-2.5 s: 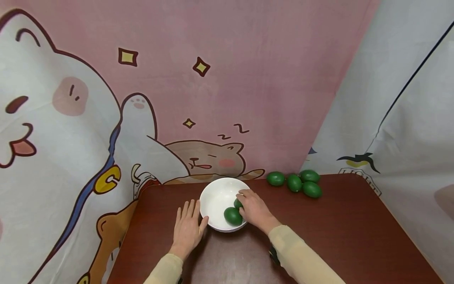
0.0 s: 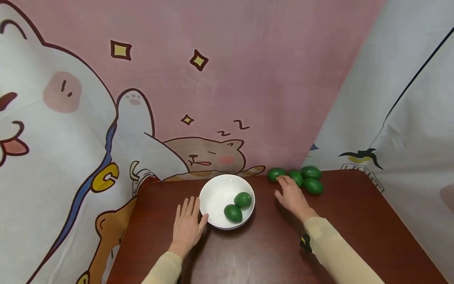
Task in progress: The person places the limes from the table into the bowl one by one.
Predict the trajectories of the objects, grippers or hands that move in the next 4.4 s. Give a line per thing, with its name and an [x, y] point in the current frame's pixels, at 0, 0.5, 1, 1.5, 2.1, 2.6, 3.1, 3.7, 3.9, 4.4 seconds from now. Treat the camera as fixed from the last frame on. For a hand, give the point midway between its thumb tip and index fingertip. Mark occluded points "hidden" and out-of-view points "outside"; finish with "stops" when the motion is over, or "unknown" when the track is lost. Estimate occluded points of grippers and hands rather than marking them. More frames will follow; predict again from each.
green lime: [276, 174] [276, 174] [276, 174] [275, 175] [274, 175] [274, 176] [272, 178] [271, 183] [270, 185] [270, 188]
right hand: [282, 184] [284, 181] [284, 176] [283, 175] [282, 175] [282, 176] [279, 179] [278, 184] [278, 186] [277, 189]

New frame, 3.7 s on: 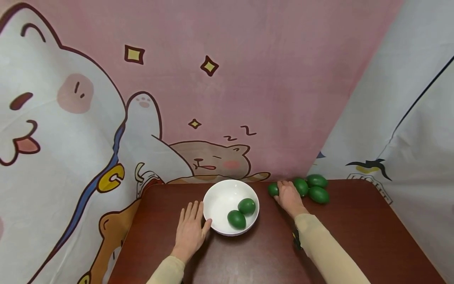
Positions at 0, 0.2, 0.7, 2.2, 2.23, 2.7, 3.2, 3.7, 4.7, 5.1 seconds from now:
green lime: [275, 189] [275, 191] [275, 194] [275, 202] [275, 202] [276, 203] [275, 204] [273, 201] [266, 198] [264, 200]
right hand: [282, 190] [283, 192] [282, 195] [283, 202] [283, 202] [283, 204] [282, 203] [279, 200] [272, 198] [269, 200]

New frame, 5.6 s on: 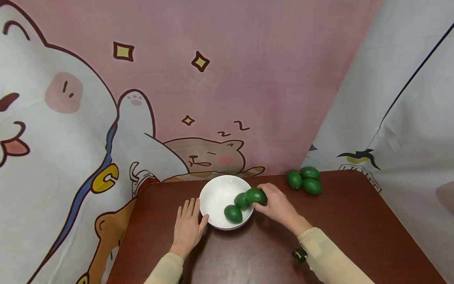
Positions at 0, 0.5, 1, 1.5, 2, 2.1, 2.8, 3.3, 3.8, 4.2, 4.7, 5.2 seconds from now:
green lime: [256, 197] [251, 201] [247, 203] [243, 205] [242, 205] [242, 205] [241, 208] stops
green lime: [242, 200] [242, 200] [242, 200] [242, 200] [236, 198] [235, 198] [235, 198] [234, 195] stops
green lime: [233, 214] [233, 214] [233, 214] [233, 214] [233, 214] [233, 214] [227, 215] stops
right hand: [261, 197] [255, 200] [249, 203] [245, 204] [244, 206] [244, 206] [244, 209] [246, 210] [247, 208] [254, 204] [261, 203] [268, 201]

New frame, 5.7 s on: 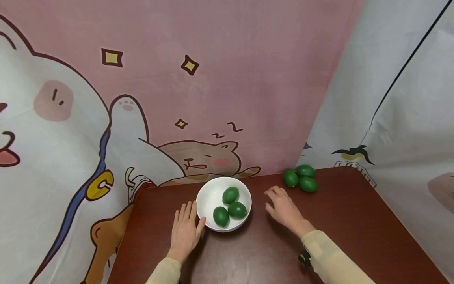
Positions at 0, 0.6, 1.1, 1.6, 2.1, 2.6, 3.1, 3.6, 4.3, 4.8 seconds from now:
green lime: [290, 178] [290, 178] [290, 178] [290, 178] [290, 178] [290, 178] [290, 176] [290, 177] [287, 182] [283, 185]
right hand: [271, 199] [281, 195] [286, 191] [292, 188] [293, 185] [291, 181] [290, 181] [291, 180] [290, 182] [287, 186]

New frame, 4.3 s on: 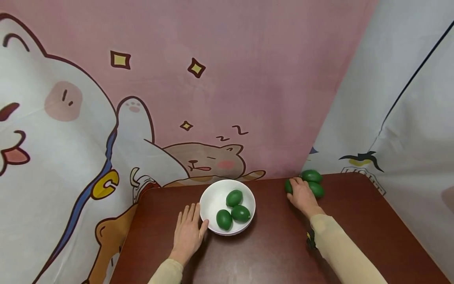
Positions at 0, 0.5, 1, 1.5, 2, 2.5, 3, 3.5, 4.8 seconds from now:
green lime: [292, 186] [288, 190] [286, 194] [285, 195] [285, 196] [283, 200] [278, 205] [275, 207] [267, 199]
right hand: [295, 187] [292, 191] [290, 194] [289, 195] [288, 197] [287, 199] [282, 205] [279, 208] [270, 199]

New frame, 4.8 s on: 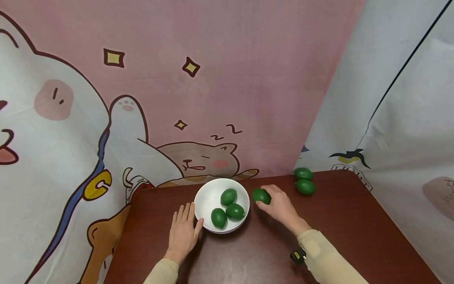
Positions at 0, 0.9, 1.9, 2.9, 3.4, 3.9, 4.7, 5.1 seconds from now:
green lime: [261, 196] [253, 199] [243, 204] [235, 212] [231, 215] [228, 217] [223, 221] [221, 222]
green lime: [219, 218] [219, 218] [219, 218] [219, 218] [219, 218] [217, 217] [213, 213] [212, 210]
right hand: [264, 196] [255, 198] [245, 204] [236, 211] [233, 216] [231, 218] [228, 222] [230, 223]

